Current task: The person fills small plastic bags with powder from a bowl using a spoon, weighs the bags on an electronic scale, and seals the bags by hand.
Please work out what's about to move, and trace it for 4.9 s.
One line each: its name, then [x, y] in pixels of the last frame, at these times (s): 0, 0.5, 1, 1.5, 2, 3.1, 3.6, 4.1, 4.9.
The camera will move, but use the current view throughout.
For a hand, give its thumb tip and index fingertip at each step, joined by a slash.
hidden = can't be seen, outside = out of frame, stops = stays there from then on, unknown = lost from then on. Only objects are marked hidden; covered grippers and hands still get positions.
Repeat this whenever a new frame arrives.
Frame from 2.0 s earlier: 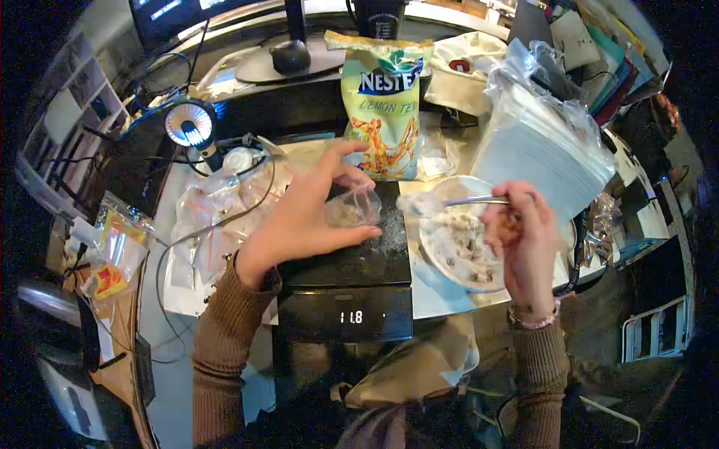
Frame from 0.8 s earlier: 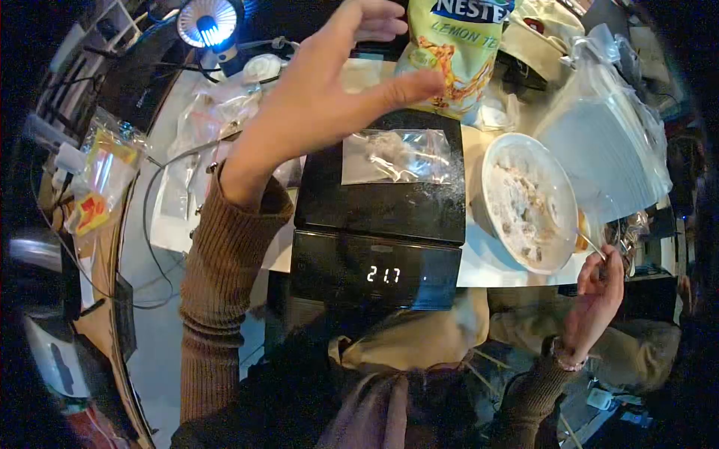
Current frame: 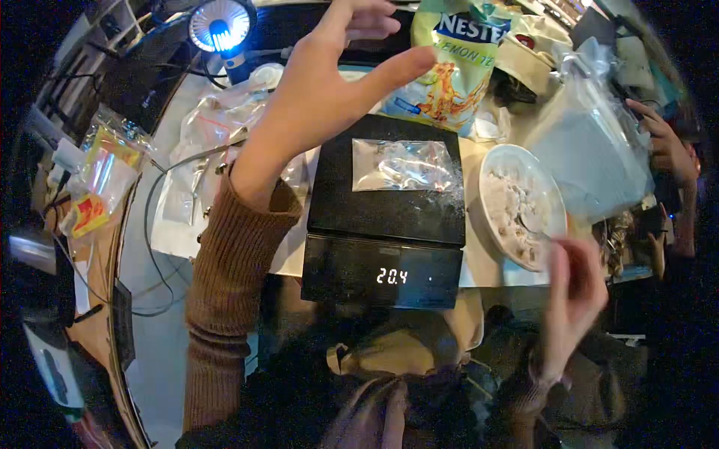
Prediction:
small clear zip bag: [402, 165] [404, 132] [418, 97] [425, 110] [409, 143] [191, 129] hidden hidden hidden
left hand: [456, 55]/[394, 6] [424, 74]/[393, 35] [419, 67]/[415, 65] [421, 74]/[407, 82] [416, 102]/[404, 100] [174, 151]/[154, 129] [135, 182]/[141, 157] [111, 219]/[119, 185] [122, 188]/[124, 159]
right hand: [561, 250]/[564, 238] [452, 124]/[455, 117] [461, 81]/[465, 72] [457, 86]/[459, 88] [482, 123]/[490, 117] [484, 117]/[487, 111] [389, 75]/[391, 64] [390, 105]/[389, 90] [400, 27]/[401, 18]

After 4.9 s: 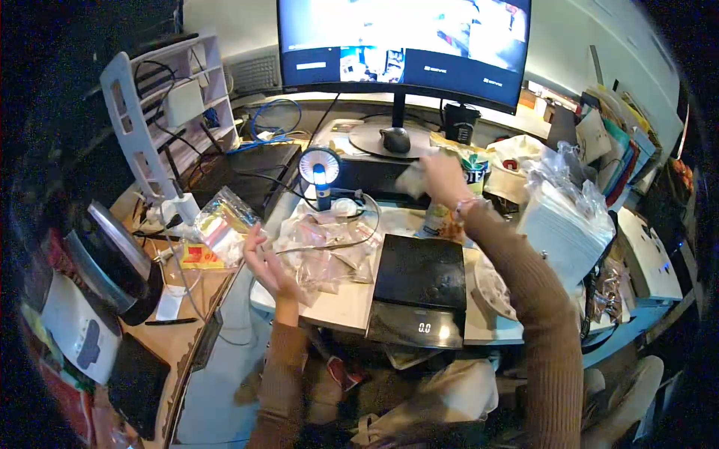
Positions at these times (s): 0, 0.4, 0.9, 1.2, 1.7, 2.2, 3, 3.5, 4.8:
small clear zip bag: [413, 180] [426, 364] [417, 417] [415, 418] [461, 408] [446, 412] [443, 427] [442, 416] [429, 383]
left hand: [268, 247]/[263, 232] [294, 337]/[313, 302] [409, 408]/[405, 399] [411, 412]/[406, 407] [456, 424]/[448, 421] [439, 427]/[429, 427] [437, 411]/[427, 418] [452, 416]/[458, 398] [439, 411]/[454, 380]
right hand: [423, 180]/[424, 174] [468, 375]/[465, 371] [421, 427]/[433, 420] [418, 438]/[421, 430] [452, 424]/[454, 425] [453, 414]/[465, 416] [449, 434]/[447, 428] [452, 434]/[447, 422] [566, 339]/[578, 328]

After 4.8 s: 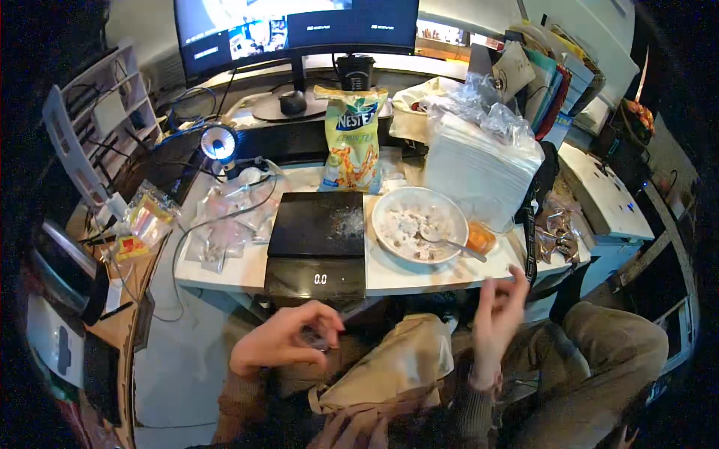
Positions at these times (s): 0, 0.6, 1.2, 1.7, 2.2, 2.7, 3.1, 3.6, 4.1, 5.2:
metal spoon: [451, 244] [465, 225] [438, 243] [466, 209] [453, 185] [423, 173] [456, 198] [458, 228] [440, 252] [451, 183]
small clear zip bag: [315, 337] [411, 294] [410, 296] [356, 242] [399, 195] [411, 194] [380, 209] [408, 303] [410, 302] [414, 199]
left hand: [332, 368]/[344, 333] [440, 293]/[379, 249] [433, 305]/[384, 248] [391, 257]/[376, 197] [408, 217]/[412, 166] [434, 206]/[430, 161] [410, 218]/[395, 179] [434, 307]/[381, 252] [436, 303]/[380, 248] [434, 219]/[413, 151]
right hand: [490, 282]/[506, 269] [483, 234]/[479, 228] [456, 246]/[448, 244] [490, 207]/[480, 207] [477, 175]/[468, 178] [437, 160]/[432, 163] [475, 213]/[470, 198] [471, 247]/[466, 233] [451, 253]/[443, 250] [476, 171]/[466, 175]

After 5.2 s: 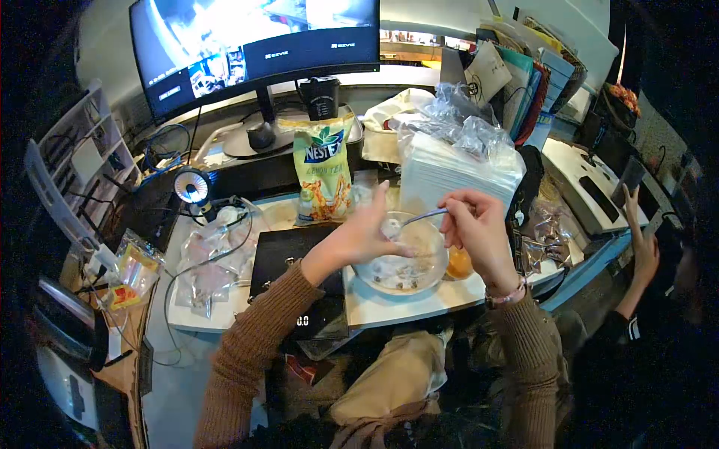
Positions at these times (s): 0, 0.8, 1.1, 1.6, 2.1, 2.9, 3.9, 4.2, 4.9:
metal spoon: [424, 216] [453, 208] [440, 233] [434, 254] [428, 253] [423, 263] [388, 226] [349, 222] [342, 221]
small clear zip bag: [389, 230] [363, 217] [299, 231] [296, 252] [296, 252] [296, 252] [303, 244] [296, 243] [297, 244]
left hand: [409, 253]/[382, 181] [386, 220]/[366, 164] [318, 241]/[315, 188] [278, 235]/[271, 192] [224, 216]/[211, 207] [239, 226]/[227, 210] [314, 256]/[309, 213] [308, 250]/[301, 203] [310, 254]/[303, 205]
right hand: [448, 200]/[438, 206] [485, 217]/[477, 209] [471, 236]/[462, 231] [463, 256]/[455, 250] [456, 258]/[451, 250] [444, 262]/[436, 261] [424, 214]/[413, 217] [382, 204]/[373, 209] [373, 206]/[365, 211]

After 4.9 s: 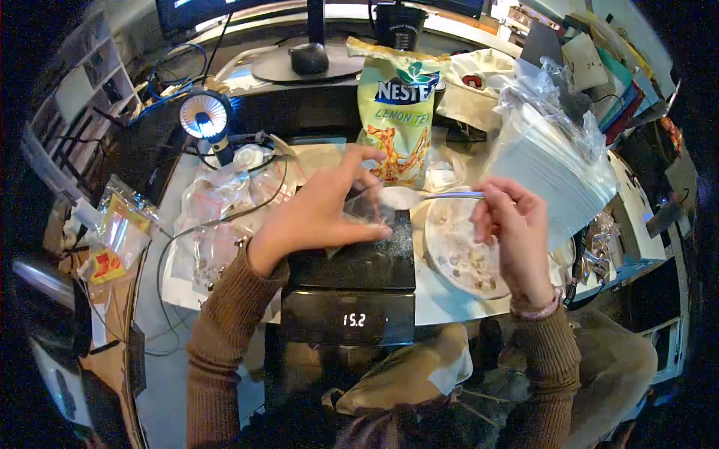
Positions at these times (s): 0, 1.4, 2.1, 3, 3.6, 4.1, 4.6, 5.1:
metal spoon: [438, 195] [466, 201] [418, 209] [541, 252] [509, 264] [504, 258] [498, 253] [492, 248]
small clear zip bag: [362, 213] [376, 217] [378, 216] [354, 222] [354, 222] [351, 218] [340, 183] [331, 171]
left hand: [386, 234]/[381, 160] [386, 240]/[382, 173] [389, 242]/[392, 174] [369, 181]/[349, 124] [354, 163]/[345, 119] [358, 185]/[359, 157] [347, 157]/[346, 152] [334, 139]/[337, 140]
right hand: [489, 186]/[473, 189] [500, 187]/[489, 189] [439, 187]/[427, 193] [557, 276]/[555, 260] [526, 291]/[531, 279] [384, 212]/[398, 209] [381, 165]/[388, 161] [381, 157]/[384, 156]

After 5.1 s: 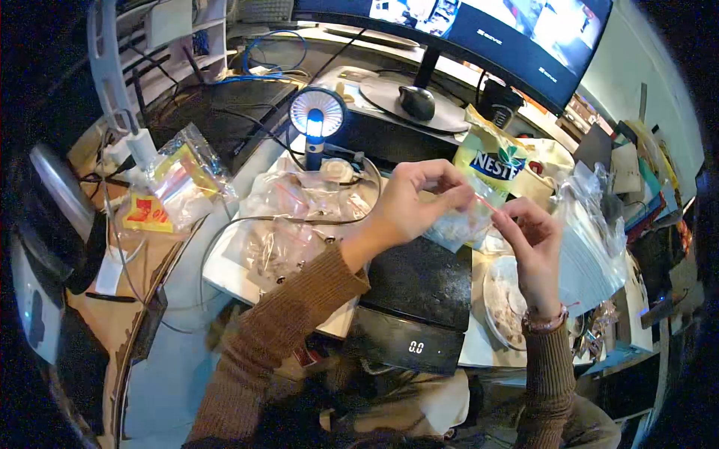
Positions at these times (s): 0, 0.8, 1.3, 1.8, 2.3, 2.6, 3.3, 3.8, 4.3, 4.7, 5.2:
small clear zip bag: [463, 220] [459, 228] [411, 174] [328, 228] hidden hidden hidden hidden hidden hidden hidden
small clear zip bag: hidden hidden hidden hidden [411, 156] [397, 345] [413, 433] [447, 432] [430, 436] [443, 433] [436, 433]
left hand: [468, 195]/[467, 196] [467, 206]/[467, 205] [418, 151]/[410, 165] [327, 201]/[322, 195] [419, 161]/[408, 148] [361, 340]/[350, 344] [381, 429]/[369, 429] outside outside/[429, 448] [436, 448]/outside [427, 436]/[416, 438]
right hand: [496, 220]/[497, 221] [479, 212]/[483, 209] [472, 209]/[475, 206] [392, 202]/[399, 197] [428, 160]/[421, 167] [426, 367]/[443, 323] outside [426, 446]/[430, 447] outside [433, 447]/outside [432, 443]/[438, 447]

